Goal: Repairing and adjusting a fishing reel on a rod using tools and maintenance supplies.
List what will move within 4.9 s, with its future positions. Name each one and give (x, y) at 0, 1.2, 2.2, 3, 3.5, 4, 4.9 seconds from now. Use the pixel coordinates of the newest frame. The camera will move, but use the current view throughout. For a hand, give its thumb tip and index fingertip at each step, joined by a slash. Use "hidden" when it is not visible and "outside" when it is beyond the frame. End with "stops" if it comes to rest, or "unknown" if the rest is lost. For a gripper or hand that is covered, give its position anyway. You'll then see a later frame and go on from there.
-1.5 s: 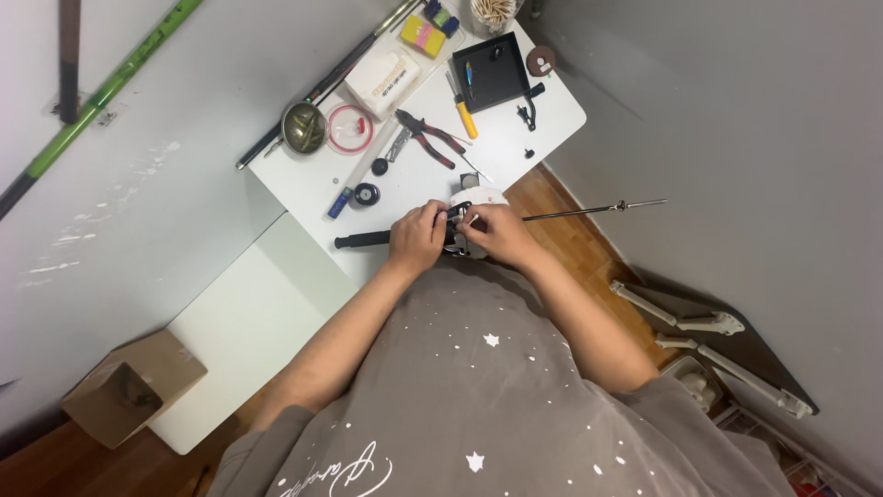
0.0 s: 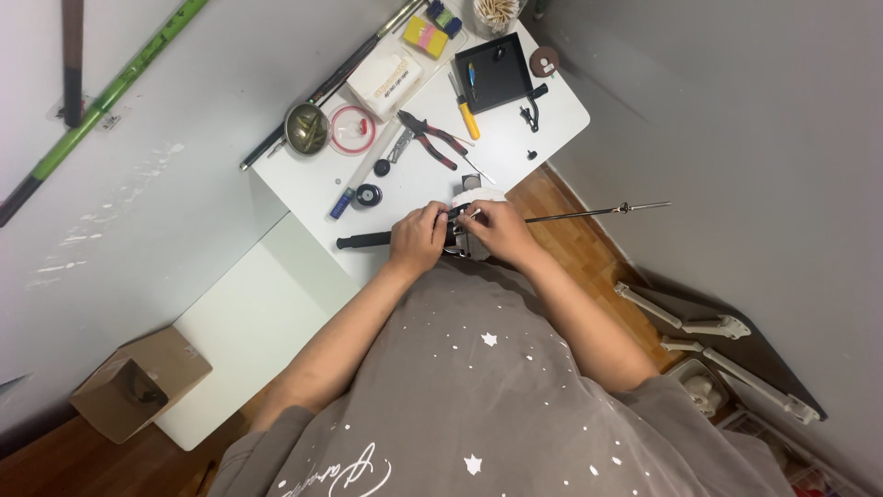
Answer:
wooden cotton swab: (473, 215) (474, 215) (477, 245) (477, 231) stops
right hand: (462, 218)/(468, 219) (462, 220)/(470, 221) (468, 247)/(470, 243) (473, 233)/(467, 235) (470, 234)/(468, 238) (472, 233)/(468, 232) (469, 226)/(466, 229)

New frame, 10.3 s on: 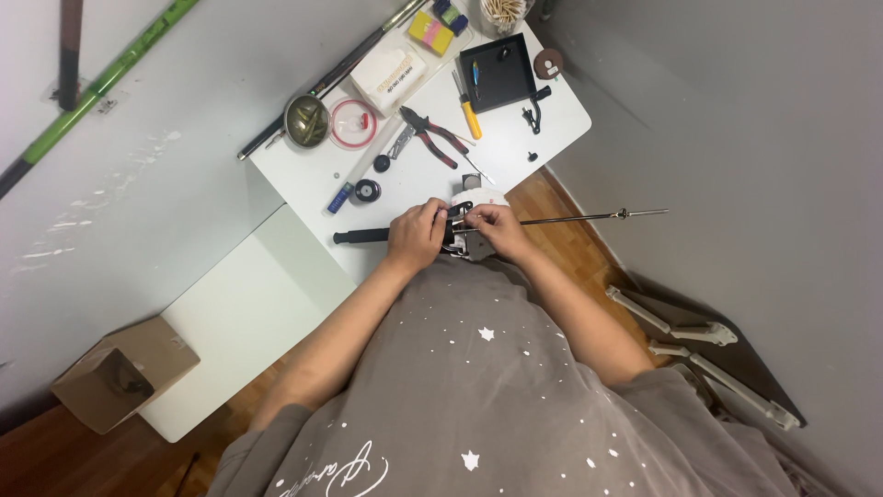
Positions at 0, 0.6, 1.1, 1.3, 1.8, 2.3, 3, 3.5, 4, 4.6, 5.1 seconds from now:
wooden cotton swab: (466, 217) (467, 219) (468, 226) (469, 230) (472, 231) (471, 232) (472, 245) (470, 227) (468, 217) stops
right hand: (469, 220)/(466, 224) (469, 218)/(467, 221) (470, 226)/(467, 228) (471, 227)/(467, 229) (470, 235)/(465, 238) (467, 234)/(464, 243) (473, 242)/(477, 254) (471, 233)/(477, 240) (468, 221)/(476, 222) (473, 220)/(474, 216) (471, 218)/(469, 224)

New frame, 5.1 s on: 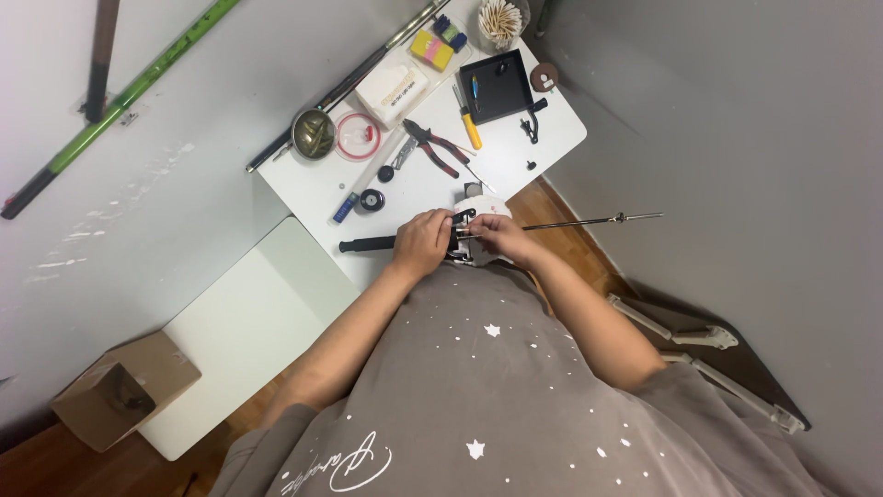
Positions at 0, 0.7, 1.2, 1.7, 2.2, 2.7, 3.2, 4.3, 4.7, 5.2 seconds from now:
wooden cotton swab: (472, 228) (474, 244) (477, 248) (477, 230) (475, 232) (475, 228) (474, 228) (474, 225) (474, 223) (486, 221)
right hand: (472, 229)/(471, 235) (476, 246)/(474, 256) (482, 251)/(483, 256) (479, 236)/(476, 231) (476, 232)/(476, 231) (474, 231)/(474, 230) (475, 234)/(473, 230) (476, 229)/(476, 226) (476, 229)/(478, 228) (487, 223)/(486, 230)

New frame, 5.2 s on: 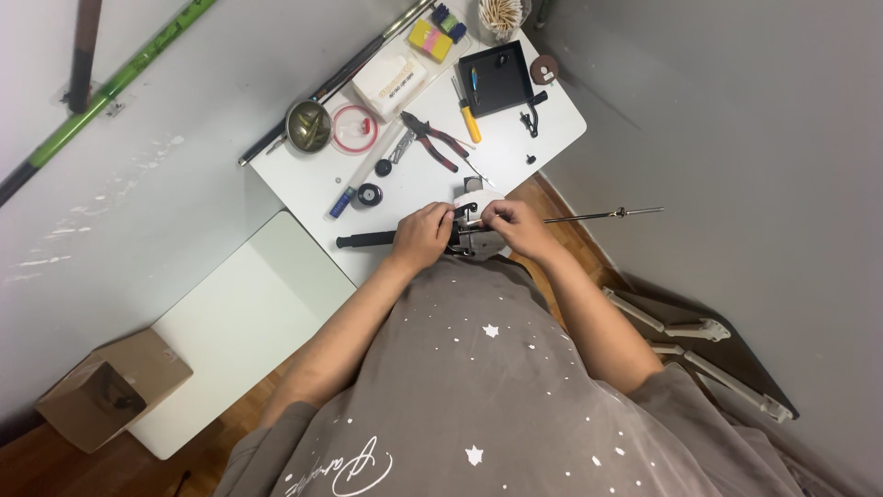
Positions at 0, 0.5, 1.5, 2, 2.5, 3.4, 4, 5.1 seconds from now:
wooden cotton swab: (486, 217) (474, 223) (472, 225) (473, 224) (473, 224) (487, 223) (483, 224) (472, 229)
right hand: (487, 218)/(485, 226) (478, 226)/(477, 222) (474, 230)/(475, 226) (478, 229)/(477, 226) (479, 227)/(480, 225) (496, 220)/(495, 220) (493, 223)/(492, 220) (478, 235)/(475, 228)

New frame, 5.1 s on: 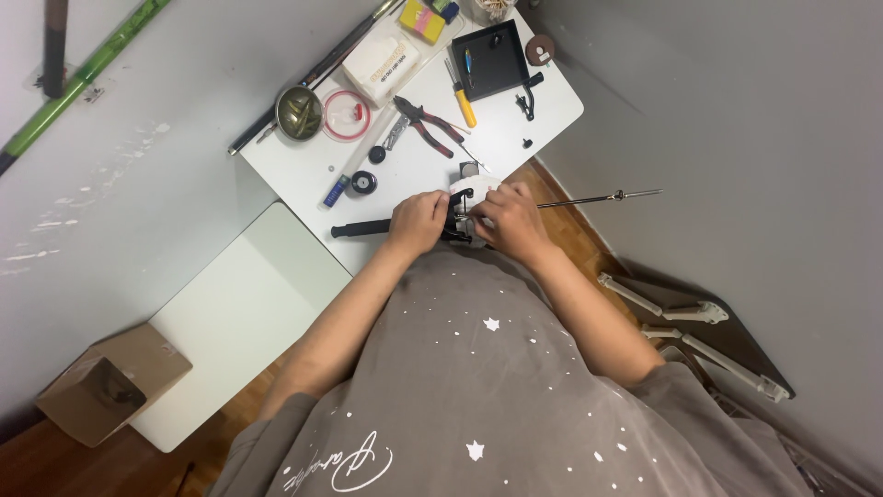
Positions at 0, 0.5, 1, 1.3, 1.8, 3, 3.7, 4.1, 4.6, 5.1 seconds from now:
right hand: (477, 221)/(473, 214) (481, 221)/(484, 216) (483, 217)/(493, 213) (476, 211)/(479, 208) (474, 216)/(474, 214) (471, 211)/(472, 210) (470, 209)/(471, 208) (474, 208)/(471, 208) (473, 217)/(470, 216) (469, 227)/(468, 231)

